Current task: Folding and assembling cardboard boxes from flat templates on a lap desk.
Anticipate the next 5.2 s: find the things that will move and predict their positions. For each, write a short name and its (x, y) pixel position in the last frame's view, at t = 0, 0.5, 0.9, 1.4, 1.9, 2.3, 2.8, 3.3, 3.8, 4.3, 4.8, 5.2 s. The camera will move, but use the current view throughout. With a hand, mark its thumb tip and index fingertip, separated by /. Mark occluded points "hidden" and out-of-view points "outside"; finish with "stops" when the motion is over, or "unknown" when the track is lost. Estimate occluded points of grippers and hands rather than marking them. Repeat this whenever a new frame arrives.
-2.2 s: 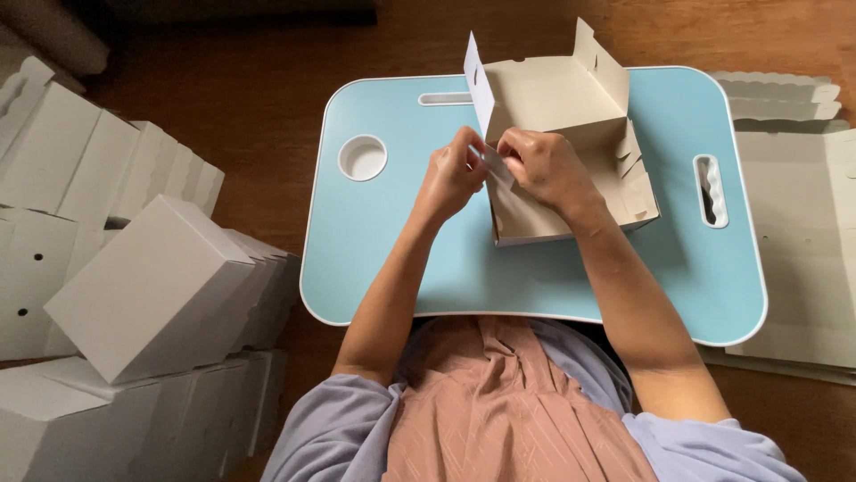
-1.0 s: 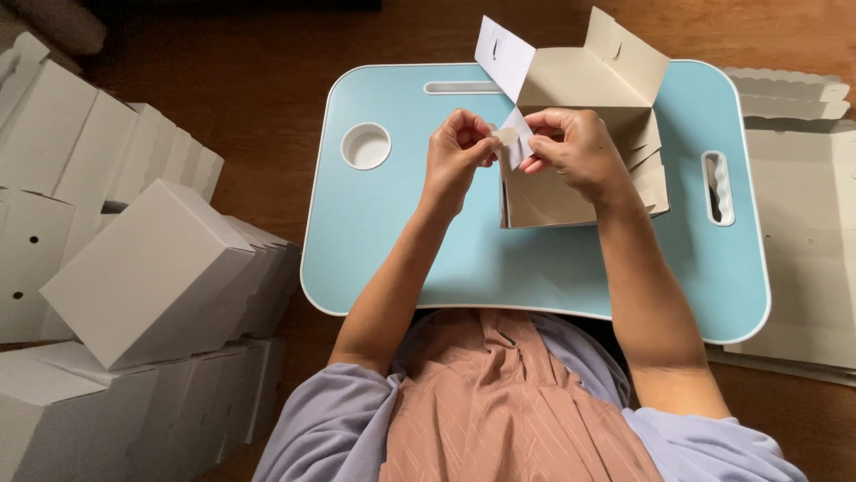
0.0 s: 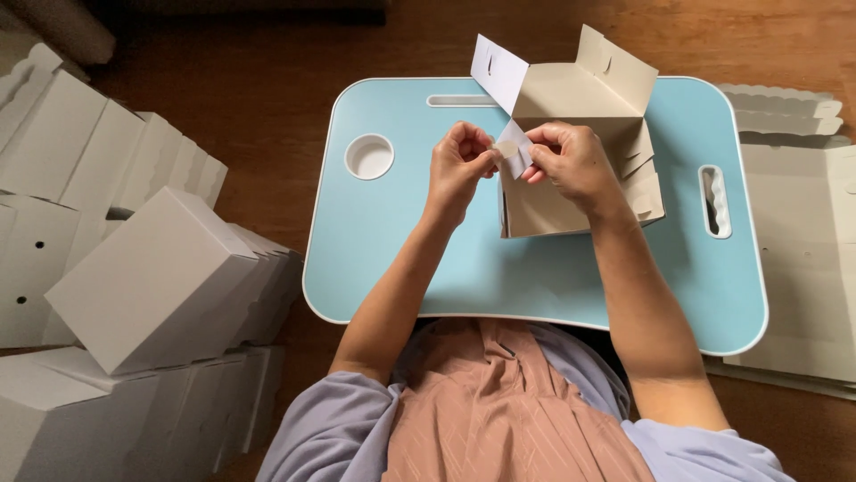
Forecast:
right hand: (533, 151)/(520, 143) (524, 135)/(514, 149) (519, 144)/(510, 150) (519, 139)/(507, 139) (505, 156)/(507, 136) (512, 150)/(508, 141) (506, 151)/(504, 139) (508, 151)/(501, 133) (501, 155)/(499, 128) (503, 150)/(501, 129) stops

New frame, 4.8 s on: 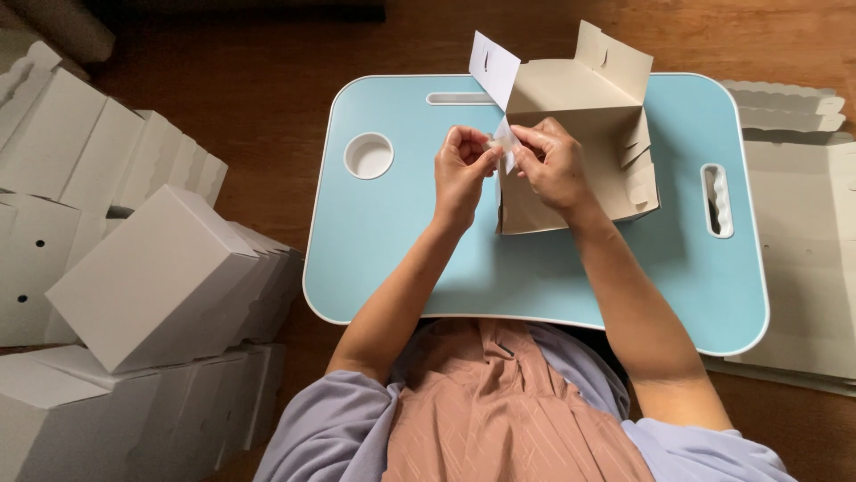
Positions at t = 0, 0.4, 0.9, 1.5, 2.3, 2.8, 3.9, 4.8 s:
white cardboard box with hinged lid: (570, 130) (571, 129) (573, 128) (574, 130) (574, 129) (564, 129) (553, 135) (554, 147)
left hand: (500, 147)/(486, 142) (500, 148)/(486, 141) (497, 143)/(481, 139) (502, 144)/(487, 138) (501, 150)/(486, 142) (493, 143)/(482, 134) (497, 144)/(478, 130) (501, 158)/(482, 124)
right hand: (514, 145)/(511, 124) (510, 148)/(508, 127) (522, 127)/(510, 125) (516, 133)/(514, 127) (514, 134)/(509, 129) (513, 138)/(505, 129) (500, 160)/(490, 128) (663, 89)/(636, 77)

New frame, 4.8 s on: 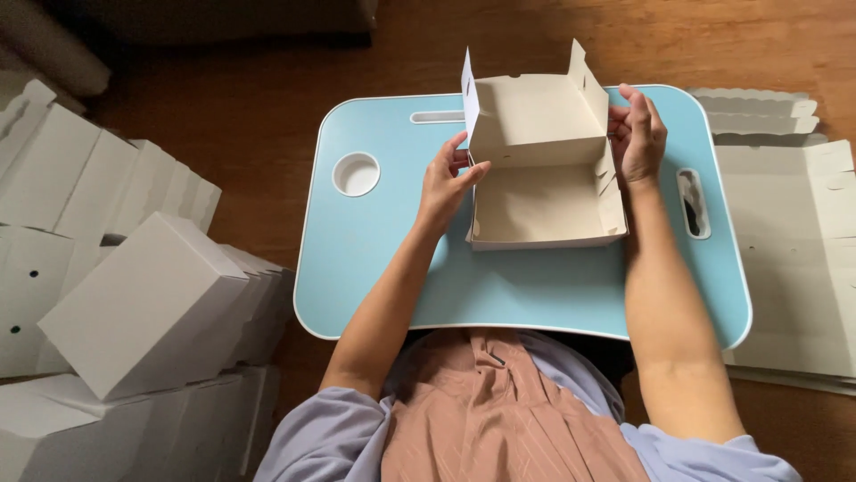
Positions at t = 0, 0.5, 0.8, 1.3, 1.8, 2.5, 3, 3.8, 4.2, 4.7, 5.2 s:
white cardboard box with hinged lid: (540, 155) (544, 163) (547, 154) (554, 132) (570, 135) (529, 160) (492, 177) (456, 188) (447, 185) (443, 185) (447, 171)
left hand: (489, 168)/(470, 136) (495, 175)/(478, 135) (496, 178)/(479, 133) (496, 172)/(479, 134) (489, 170)/(475, 127) (534, 223)/(538, 210) (542, 181)/(544, 176) (528, 172)/(533, 167) (526, 172)/(532, 167) (516, 171)/(528, 167) (526, 170)/(535, 169)
right hand: (642, 98)/(617, 86) (612, 110)/(622, 79) (645, 120)/(644, 67) (617, 121)/(713, 35) (640, 111)/(723, 52) (557, 155)/(647, 112) (526, 194)/(574, 144) (526, 156)/(560, 165) (530, 168)/(533, 172) (535, 170)/(537, 164) (533, 168)/(543, 169)

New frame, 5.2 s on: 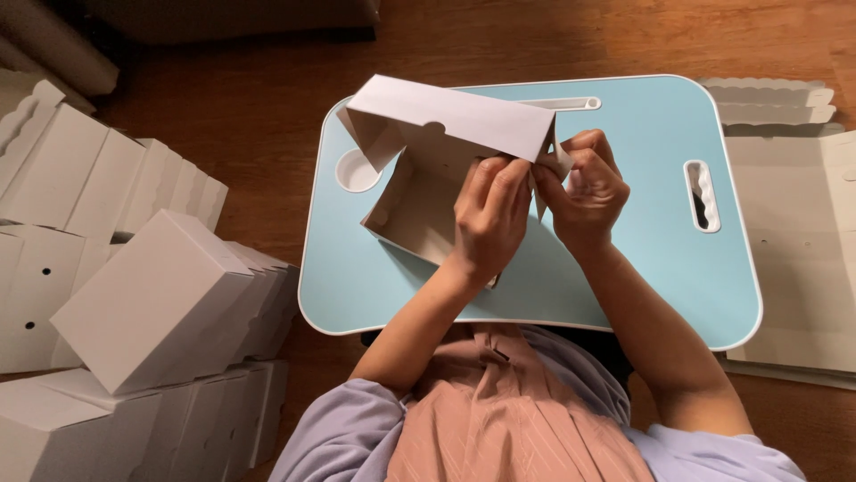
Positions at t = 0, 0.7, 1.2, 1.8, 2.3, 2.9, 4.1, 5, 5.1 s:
white cardboard box with hinged lid: (445, 167) (448, 165) (439, 164) (436, 166) (451, 158) (510, 151) (583, 157) stops
left hand: (523, 164)/(532, 163) (521, 168)/(533, 169) (517, 164)/(525, 157) (520, 181)/(520, 154) (532, 186)/(542, 153) (453, 161)/(426, 92) (492, 181)/(483, 180) (492, 185)/(492, 182) (493, 186)/(496, 182)
right hand: (531, 162)/(541, 164) (531, 160)/(545, 168) (535, 162)/(547, 163) (518, 172)/(519, 154) (519, 159)/(559, 144) (592, 114)/(603, 92) (525, 179)/(525, 184) (519, 182)/(524, 188) (516, 182)/(522, 187)

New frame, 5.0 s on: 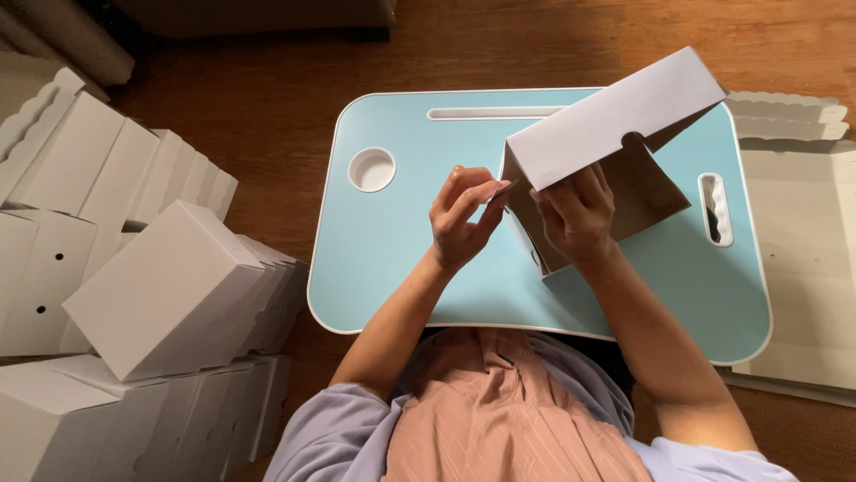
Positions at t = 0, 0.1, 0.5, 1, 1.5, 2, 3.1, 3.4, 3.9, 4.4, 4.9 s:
white cardboard box with hinged lid: (605, 161) (603, 158) (595, 159) (595, 157) (587, 153) (590, 150) (573, 147) (563, 142) (541, 145) (542, 133) (535, 139)
left hand: (505, 187)/(506, 183) (507, 188)/(510, 184) (509, 189)/(515, 187) (510, 181)/(513, 184) (504, 178)/(506, 180) (505, 185)/(498, 183) (510, 175)/(471, 114) (485, 162)/(473, 128) (462, 151)/(467, 130) (457, 143)/(456, 122) (451, 143)/(455, 132)
right hand: (533, 185)/(537, 191) (530, 184)/(535, 190) (524, 190)/(523, 190) (520, 196)/(519, 192) (521, 194)/(517, 188) (528, 189)/(526, 185) (633, 150)/(605, 138) (699, 105)/(696, 85) (577, 177)/(588, 129) (604, 131)/(598, 134) (603, 134)/(600, 149)

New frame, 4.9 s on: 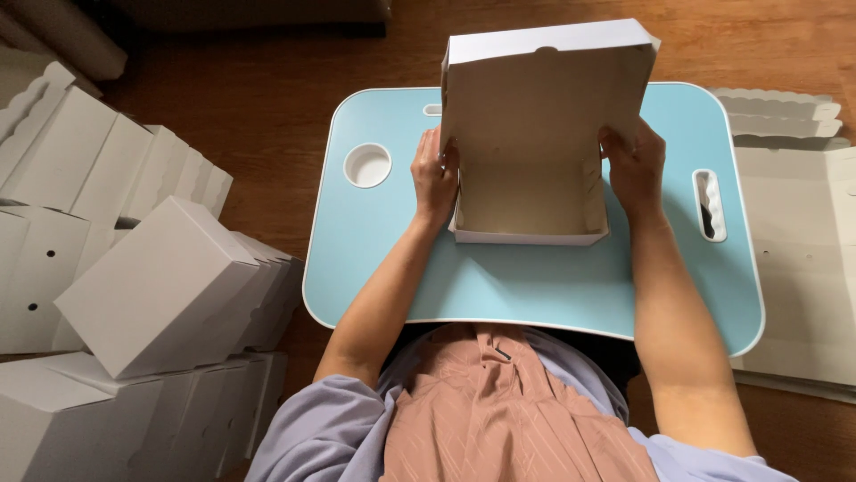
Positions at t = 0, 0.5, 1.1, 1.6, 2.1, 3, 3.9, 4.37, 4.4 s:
white cardboard box with hinged lid: (538, 137) (532, 132) (538, 151) (538, 152) (530, 149) (525, 159) (520, 174) stops
left hand: (452, 140)/(457, 128) (443, 134)/(449, 126) (444, 147)/(452, 115) (454, 143)/(459, 125) (444, 138)/(453, 147) (445, 142)/(446, 125) (425, 145)/(431, 98) (495, 189)/(505, 156) (494, 187)/(504, 156)
right hand: (606, 132)/(603, 147) (601, 127)/(598, 127) (611, 142)/(601, 141) (606, 137)/(600, 139) (598, 136)/(606, 149) (600, 143)/(606, 150) (586, 158)/(585, 128) (598, 155)/(582, 113) (602, 152)/(582, 112)

